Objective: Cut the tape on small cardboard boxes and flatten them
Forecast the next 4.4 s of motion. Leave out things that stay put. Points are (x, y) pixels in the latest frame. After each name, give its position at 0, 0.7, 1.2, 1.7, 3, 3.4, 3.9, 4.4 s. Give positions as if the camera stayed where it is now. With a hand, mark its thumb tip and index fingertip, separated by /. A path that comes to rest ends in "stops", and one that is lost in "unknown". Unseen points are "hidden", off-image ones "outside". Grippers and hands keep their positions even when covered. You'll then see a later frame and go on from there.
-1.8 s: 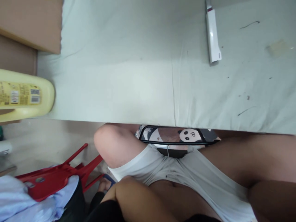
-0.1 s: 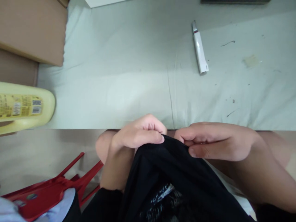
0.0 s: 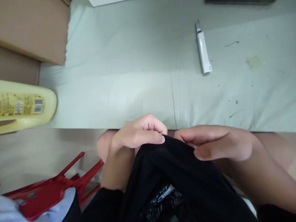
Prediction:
small brown cardboard box: (35, 30) (35, 30) (35, 30) (35, 30) outside outside outside outside
left hand: (170, 142)/(151, 147) (168, 71)/(165, 84) (74, 69)/(86, 87) outside/(19, 108) outside outside outside outside
right hand: (193, 160)/(192, 159) (209, 144)/(245, 139) (163, 122)/(190, 131) (31, 73)/(55, 73) outside outside outside outside

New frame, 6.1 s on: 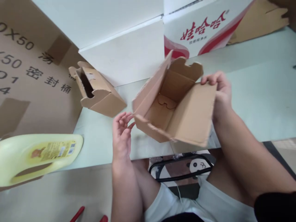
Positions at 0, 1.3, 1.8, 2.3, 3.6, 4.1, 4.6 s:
small brown cardboard box: hidden (140, 112) (141, 109) (143, 113) (156, 120) (160, 120) (164, 119)
left hand: (127, 130)/(124, 116) (106, 129)/(113, 116) (106, 131)/(114, 119) (103, 131)/(117, 114) (109, 129)/(126, 115) (138, 127)/(128, 110) (134, 123)/(131, 117)

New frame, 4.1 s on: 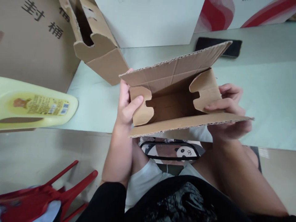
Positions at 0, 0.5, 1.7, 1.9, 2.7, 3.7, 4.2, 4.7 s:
small brown cardboard box: (175, 96) (177, 96) (176, 96) (173, 92) (180, 89) (181, 88) (185, 83) (190, 73)
white utility knife: (206, 86) (206, 86) (206, 86) (206, 86) (206, 86) (203, 80) (224, 76) outside
left hand: (143, 98)/(134, 74) (140, 92)/(137, 85) (152, 128)/(158, 101) (148, 123)/(148, 96) (163, 108)/(160, 104) (164, 111)/(173, 95) (170, 105)/(177, 88) (179, 90)/(181, 76)

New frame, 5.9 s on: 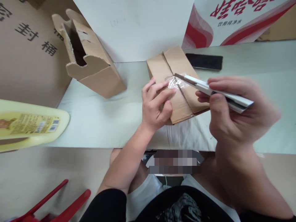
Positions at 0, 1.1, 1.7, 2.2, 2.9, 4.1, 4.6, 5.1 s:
white utility knife: (214, 93) (216, 93) (215, 94) (216, 96) (226, 99) hidden hidden (236, 85)
left hand: (170, 101)/(175, 92) (170, 100)/(175, 92) (170, 100)/(175, 92) (170, 100)/(175, 92) (170, 100)/(174, 91) (170, 100)/(174, 91) (171, 101)/(174, 91) (157, 95)/(164, 85)
right hand: (212, 95)/(204, 88) (215, 96)/(208, 93) (215, 96)/(206, 92) (217, 95)/(204, 94) (229, 96)/(212, 97) unknown

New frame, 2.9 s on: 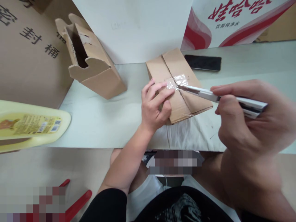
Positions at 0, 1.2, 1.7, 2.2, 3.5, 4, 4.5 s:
small brown cardboard box: (178, 88) (178, 87) (179, 87) (173, 85) (169, 83) (164, 85) (164, 86)
white utility knife: (222, 99) hidden hidden (234, 86) (205, 111) (205, 111) hidden
left hand: (169, 100)/(173, 92) (169, 101)/(173, 91) (170, 101)/(173, 92) (157, 95)/(163, 86) (134, 93)/(130, 87) (124, 85)/(136, 92) (122, 84)/(132, 95)

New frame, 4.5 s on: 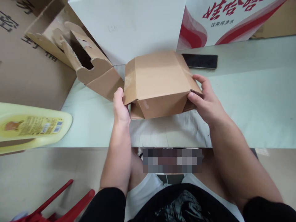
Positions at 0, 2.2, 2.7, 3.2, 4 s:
small brown cardboard box: (161, 85) hidden (176, 96) (177, 79) (223, 57)

